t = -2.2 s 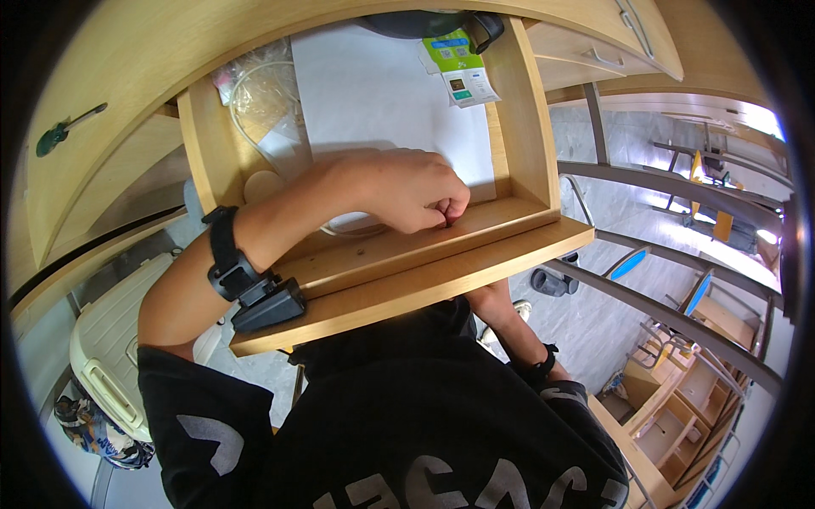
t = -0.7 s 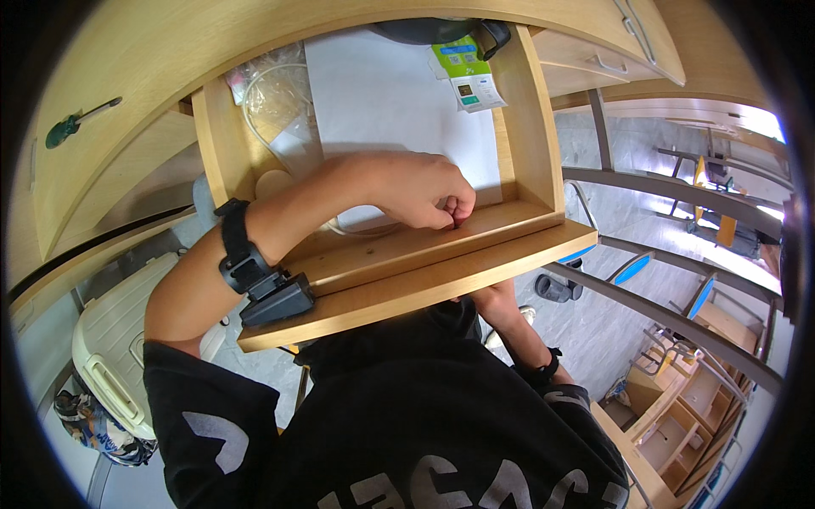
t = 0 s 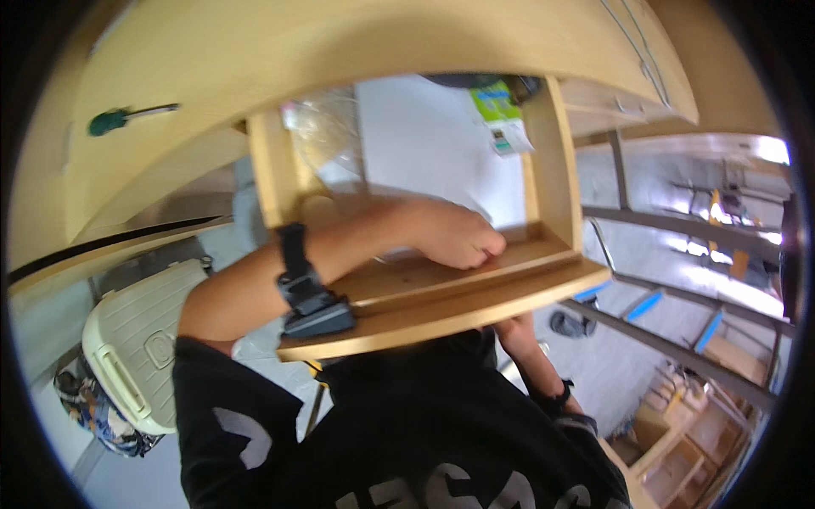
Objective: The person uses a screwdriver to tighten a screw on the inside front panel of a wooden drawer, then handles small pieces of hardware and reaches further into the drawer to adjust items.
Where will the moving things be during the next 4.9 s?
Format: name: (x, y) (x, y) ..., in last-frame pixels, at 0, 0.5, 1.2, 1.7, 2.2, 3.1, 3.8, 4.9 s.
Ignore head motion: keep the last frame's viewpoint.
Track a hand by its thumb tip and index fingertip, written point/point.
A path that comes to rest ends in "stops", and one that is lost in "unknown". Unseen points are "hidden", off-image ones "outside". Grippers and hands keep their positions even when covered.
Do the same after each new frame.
left hand: (485, 261)/(481, 261) (493, 257)/(490, 252) (469, 233)/(471, 227) (459, 215)/(465, 210) (469, 235)/(475, 226) unknown
right hand: (490, 303)/(482, 309) (408, 185)/(405, 198) (326, 120)/(327, 134) (320, 120)/(321, 132) (326, 121)/(328, 131) (339, 117)/(338, 123) (437, 71)/(428, 73) (521, 101)/(509, 91)

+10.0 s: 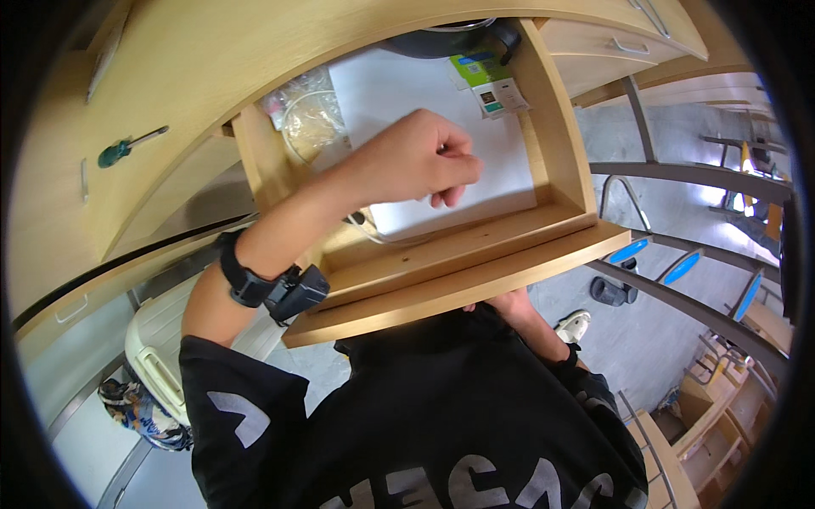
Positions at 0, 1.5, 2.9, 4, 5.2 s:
small metal screw: (406, 260) hidden hidden (401, 166) hidden
left hand: (476, 171)/(450, 185) (409, 258)/(398, 257) (412, 257)/(397, 260) (404, 179)/(402, 206) (397, 181)/(420, 173)
right hand: (470, 283)/(464, 280) (424, 306)/(423, 308) (420, 305)/(420, 311) (418, 318)/(413, 317) (419, 276)/(439, 275)

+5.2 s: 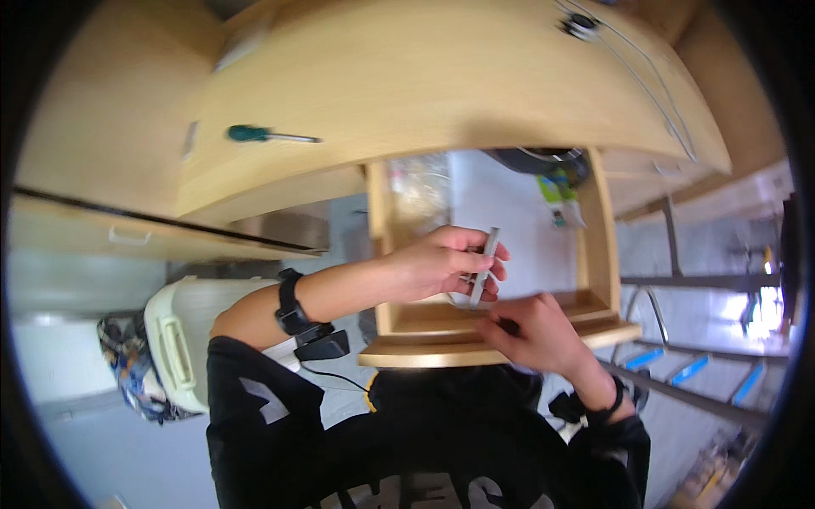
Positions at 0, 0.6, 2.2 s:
wooden drawer: (494, 261) (494, 261) (481, 204)
silver metal drawer handle: (484, 266) (190, 148) (195, 137)
left hand: (490, 254)/(503, 253) (201, 153)/(204, 139) (195, 142)/(188, 132)
right hand: (484, 327)/(497, 332) (492, 339)/(498, 334) (493, 326)/(497, 286)

